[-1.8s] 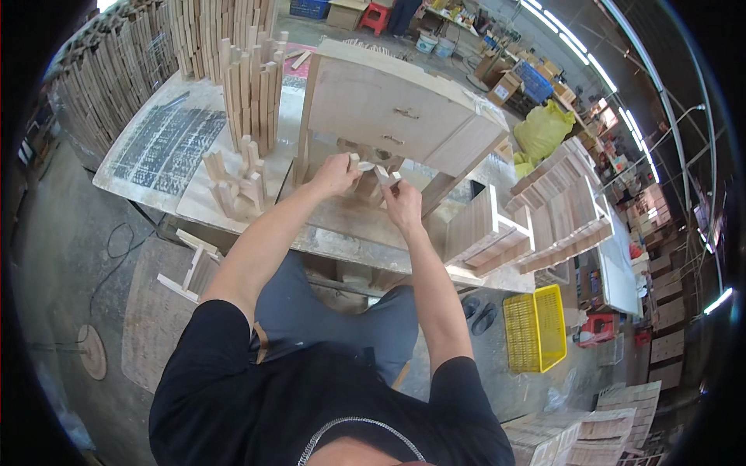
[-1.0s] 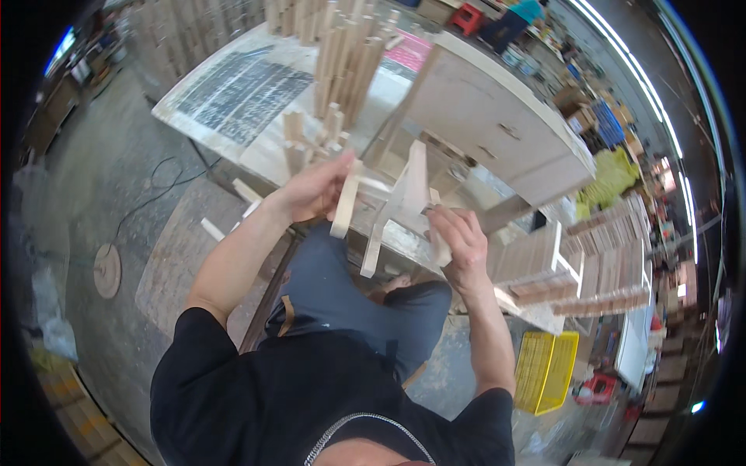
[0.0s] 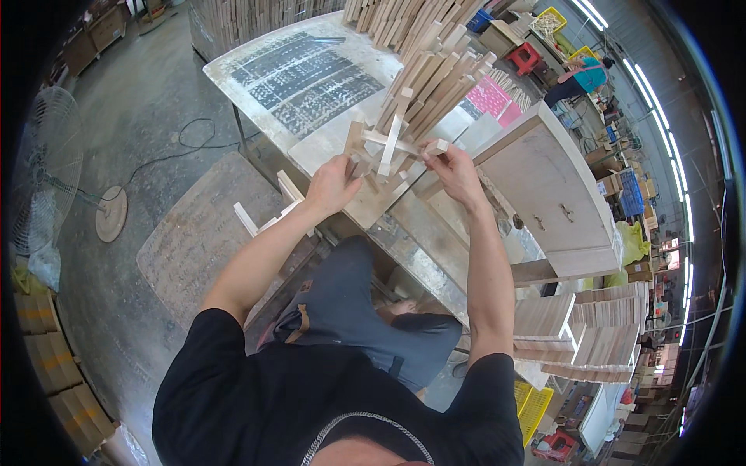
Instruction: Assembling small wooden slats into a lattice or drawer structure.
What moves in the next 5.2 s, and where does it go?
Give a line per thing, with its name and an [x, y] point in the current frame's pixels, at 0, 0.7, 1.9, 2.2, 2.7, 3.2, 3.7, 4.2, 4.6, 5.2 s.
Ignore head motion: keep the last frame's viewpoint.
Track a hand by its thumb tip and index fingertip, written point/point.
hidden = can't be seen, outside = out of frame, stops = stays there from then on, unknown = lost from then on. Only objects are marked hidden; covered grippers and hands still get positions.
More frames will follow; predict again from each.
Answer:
wooden cross stand with four legs: [390, 142] [385, 150] [378, 165] [374, 164] [376, 166] [373, 166] [376, 163] [376, 163] [376, 160] hidden
left hand: [360, 179]/[346, 171] [361, 180]/[348, 171] [370, 190]/[350, 168] [348, 170]/[336, 144] [376, 111]/[379, 109] [369, 110]/[372, 99] [365, 188]/[348, 164] [361, 186]/[346, 167] [361, 181]/[345, 163] [352, 188]/[334, 152]
right hand: [425, 155]/[423, 146] [414, 153]/[417, 150] [392, 181]/[415, 159] [380, 187]/[405, 171] [382, 188]/[403, 176] [382, 184]/[401, 172] [374, 183]/[401, 182] [376, 182]/[399, 182] [373, 182]/[400, 174] [436, 311]/[453, 291]

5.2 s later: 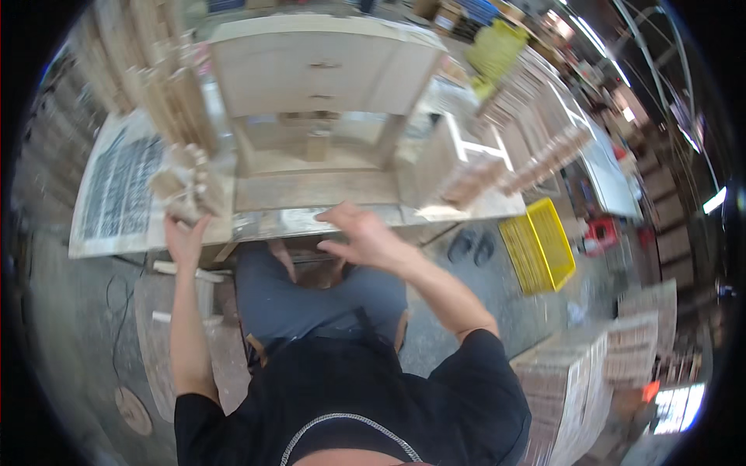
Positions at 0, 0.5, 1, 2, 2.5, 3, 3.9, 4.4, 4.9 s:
H-shaped wooden frame: [186, 294] [186, 294] [173, 280] [338, 260] [333, 258] [321, 212] [321, 137] [323, 136] [327, 148]
H-shaped wooden frame: hidden [522, 154] [522, 144] [329, 250] [330, 254] [323, 207] [333, 143] [337, 141] [332, 151]
left hand: [206, 217]/[175, 207] [190, 285]/[173, 280] [178, 297]/[175, 297] [322, 278]/[320, 269] [324, 267]/[323, 268] [303, 209]/[314, 216] [311, 139]/[299, 140] [312, 139]/[301, 137] [310, 162]/[302, 157]
right hand: [326, 247]/[323, 219] [517, 176]/[517, 169] [526, 188]/[532, 175] [341, 275]/[341, 262] [342, 279]/[341, 266] [354, 196]/[333, 223] [387, 208]/[380, 213] [419, 236]/[410, 242] [408, 259]/[405, 260]

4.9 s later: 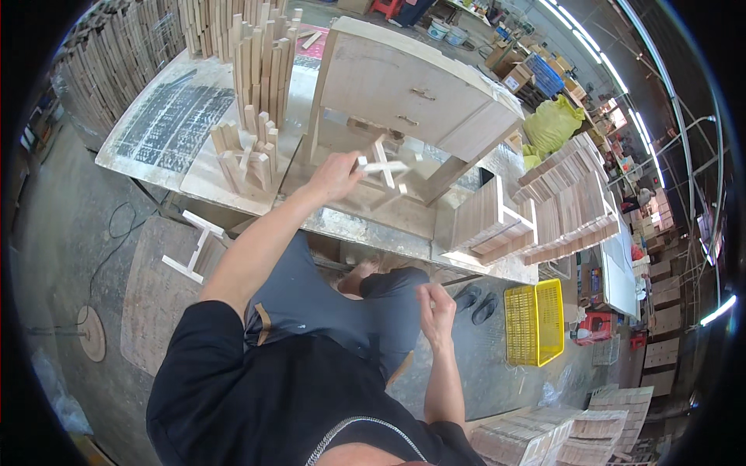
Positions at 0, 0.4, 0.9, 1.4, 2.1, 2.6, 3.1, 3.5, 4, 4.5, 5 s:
H-shaped wooden frame: [382, 167] [321, 214] [246, 119] [259, 150] hidden hidden hidden hidden hidden hidden hidden
H-shaped wooden frame: [386, 170] [334, 214] [245, 115] [259, 147] hidden hidden hidden hidden hidden hidden hidden
H-shaped wooden frame: [196, 248] [196, 248] [196, 248] [196, 248] [196, 248] [196, 248] [198, 254] [119, 257] [349, 266] [349, 241] [378, 169]
H-shaped wooden frame: hidden hidden hidden hidden hidden [522, 220] [546, 216] [350, 218] [342, 253] [349, 242] [381, 172]
left hand: [363, 174]/[357, 166] [293, 196]/[299, 213] [253, 179]/[231, 167] [262, 187]/[233, 163] [247, 182]/[223, 167] [199, 219]/[175, 202] [201, 262]/[194, 264] [151, 273]/[149, 265] [328, 280]/[331, 266] [335, 250]/[335, 257] [358, 184]/[356, 174]
right hand: [425, 289]/[422, 290] [369, 248]/[363, 226] [279, 102]/[284, 94] [277, 128]/[294, 143] [294, 186]/[307, 181] [518, 231]/[518, 220] [537, 247]/[544, 237] [357, 253]/[362, 238] [353, 282]/[354, 271] [354, 260]/[349, 255] [425, 175]/[385, 185]

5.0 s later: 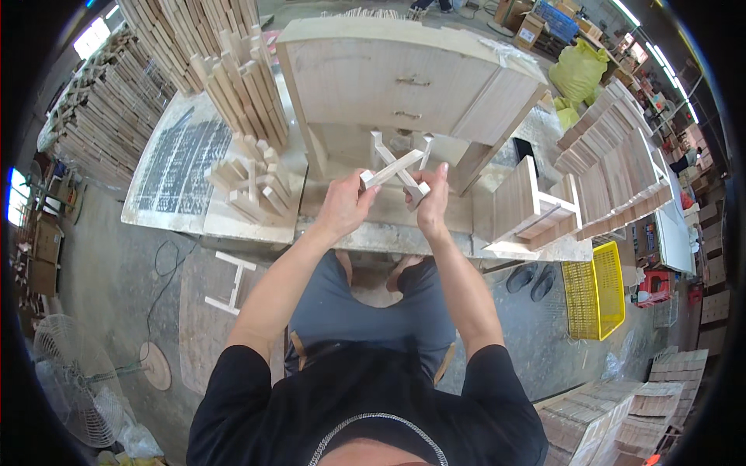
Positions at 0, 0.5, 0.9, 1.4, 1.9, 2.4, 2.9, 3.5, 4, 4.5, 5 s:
H-shaped wooden frame: [393, 170] [393, 149] [393, 149] [396, 144] [380, 183] [251, 150] [246, 152] [258, 170] [265, 178] hidden hidden
H-shaped wooden frame: [399, 170] [412, 155] [410, 157] [412, 151] [389, 182] [263, 152] [257, 151] [263, 167] [269, 173] hidden hidden
left hand: [376, 189]/[373, 178] [384, 152]/[375, 148] [380, 153]/[369, 149] [384, 150]/[376, 144] [360, 191]/[352, 186] [256, 208]/[222, 203] [271, 208]/[240, 192] [282, 213]/[239, 197] [282, 206]/[237, 196] [275, 202]/[242, 192] [275, 206]/[242, 196]
right hand: [448, 164]/[407, 182] [452, 155]/[434, 168] [485, 273]/[476, 278] [451, 269]/[446, 273] [461, 251]/[453, 228] [307, 157]/[307, 135] [274, 125]/[276, 118] [273, 148]/[294, 145] [277, 135]/[297, 143] [276, 184]/[286, 148] [275, 173]/[276, 134]

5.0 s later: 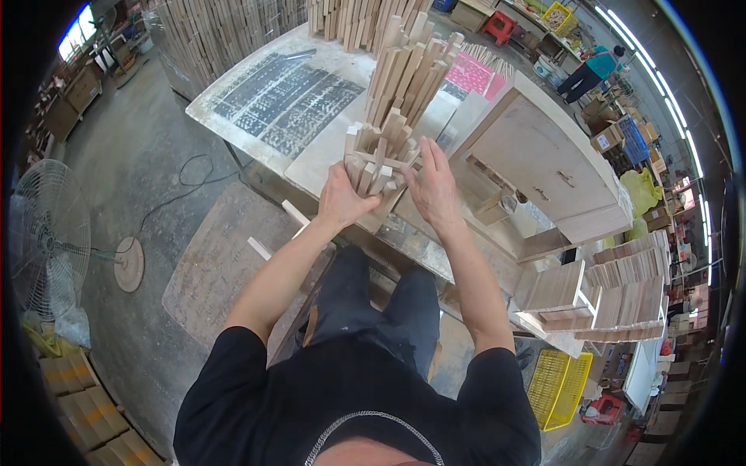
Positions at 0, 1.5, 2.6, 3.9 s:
short bundle of nested wooden cross stands: [380, 161] [257, 148] [251, 151] [259, 22]
left hand: [378, 194]/[346, 166] [265, 190]/[235, 166] [247, 191]/[227, 164] [231, 57]/[224, 39]
right hand: [404, 169]/[425, 138] [383, 96]/[435, 97] [391, 119]/[420, 124] [401, 103]/[439, 93]

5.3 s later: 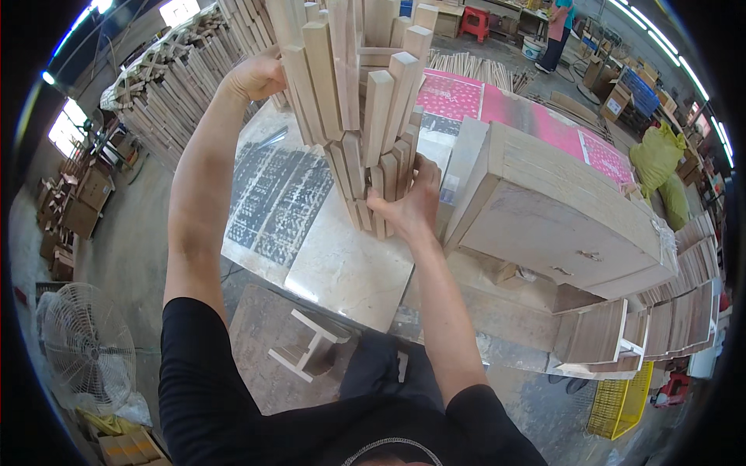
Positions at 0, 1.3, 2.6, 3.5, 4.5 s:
short bundle of nested wooden cross stands: [350, 70] [407, 58] [392, 89] [411, 64] [415, 65]
left hand: [288, 80]/[317, 49] [332, 64]/[352, 49] [317, 80]/[343, 66] [336, 69]/[358, 66] [335, 106]/[364, 107]
right hand: [374, 192]/[415, 159] [387, 185]/[428, 150] [381, 189]/[420, 154] [386, 182]/[423, 148] [389, 183]/[426, 150]

